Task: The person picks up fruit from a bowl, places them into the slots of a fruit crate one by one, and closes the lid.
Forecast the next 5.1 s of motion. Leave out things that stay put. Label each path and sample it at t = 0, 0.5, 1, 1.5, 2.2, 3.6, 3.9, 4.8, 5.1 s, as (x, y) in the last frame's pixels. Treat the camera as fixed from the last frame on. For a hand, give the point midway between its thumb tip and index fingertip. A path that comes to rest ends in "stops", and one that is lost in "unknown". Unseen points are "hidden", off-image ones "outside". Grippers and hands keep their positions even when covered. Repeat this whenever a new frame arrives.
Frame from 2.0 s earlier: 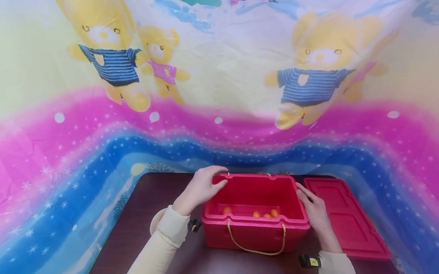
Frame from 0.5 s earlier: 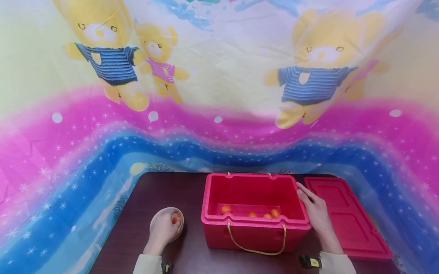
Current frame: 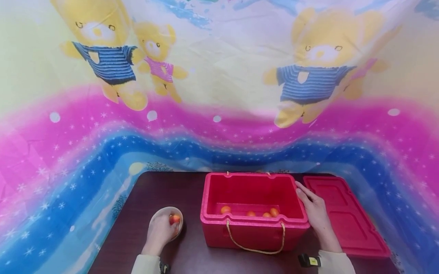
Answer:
yellow-orange cherry tomato: (176, 218) (175, 218) (176, 218) (175, 215) (169, 205) (175, 183) (177, 179) (185, 170) (188, 167)
left hand: (176, 220) (175, 221) (177, 222) (177, 217) (173, 204) (180, 183) (182, 180) (190, 170) (193, 168)

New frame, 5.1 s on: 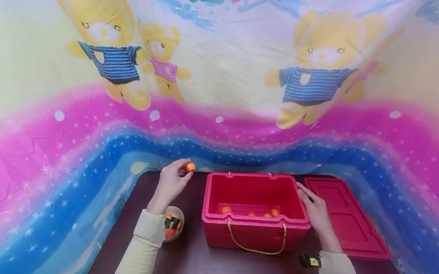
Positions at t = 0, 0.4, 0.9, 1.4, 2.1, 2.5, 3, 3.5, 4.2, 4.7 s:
yellow-orange cherry tomato: (190, 167) (194, 164) (203, 164) (212, 164) (227, 168) (231, 171) (237, 176) (267, 208) stops
left hand: (195, 168) (201, 166) (209, 164) (218, 165) (232, 169) (236, 171) (240, 176) (239, 176) (203, 177) (176, 208)

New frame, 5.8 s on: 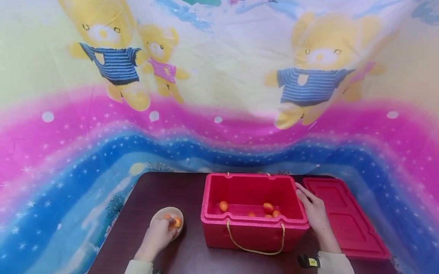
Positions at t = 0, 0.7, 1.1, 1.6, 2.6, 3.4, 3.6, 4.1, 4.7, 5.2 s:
red cherry tomato: hidden hidden hidden (173, 229) (167, 212) (170, 193) (173, 188) (179, 175) (189, 167) (196, 163)
left hand: (177, 229) (177, 231) (176, 232) (173, 232) (171, 215) (174, 193) (177, 188) (184, 176) (194, 168) (201, 164)

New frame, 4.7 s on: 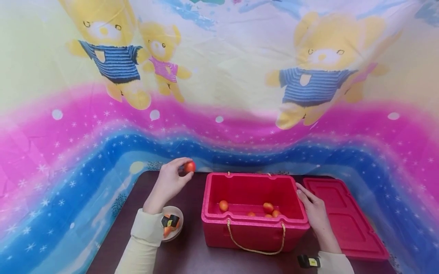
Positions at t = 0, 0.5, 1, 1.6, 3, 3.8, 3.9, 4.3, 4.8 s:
red cherry tomato: (190, 167) (197, 163) (204, 162) (212, 161) (229, 167) (236, 172) (237, 173) (238, 176) (240, 179)
left hand: (195, 168) (202, 164) (209, 163) (217, 163) (235, 169) (243, 175) (244, 176) (245, 179) (246, 182)

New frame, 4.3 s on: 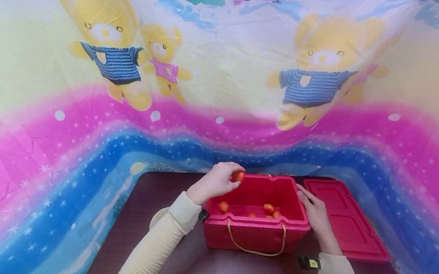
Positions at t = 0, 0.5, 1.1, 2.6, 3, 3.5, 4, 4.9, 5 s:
orange-red cherry tomato: hidden hidden hidden hidden hidden (169, 222) (168, 222) (167, 214) (167, 212)
left hand: (245, 179) (246, 183) (243, 183) (178, 215) (177, 224) (173, 226) (172, 223) (171, 214) (171, 213)

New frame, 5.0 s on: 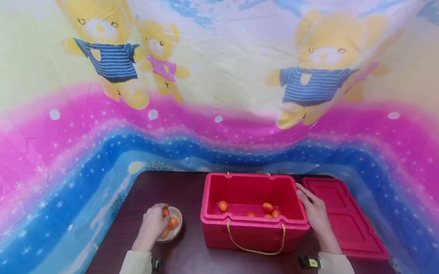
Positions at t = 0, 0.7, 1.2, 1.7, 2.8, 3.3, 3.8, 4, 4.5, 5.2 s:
orange-red cherry tomato: (165, 212) (166, 199) (166, 190) (169, 183) (181, 169) (187, 165) (196, 161) (201, 161) (212, 162) (221, 165)
left hand: (170, 212) (171, 199) (172, 190) (176, 181) (188, 168) (194, 165) (203, 161) (209, 161) (220, 164) (229, 167)

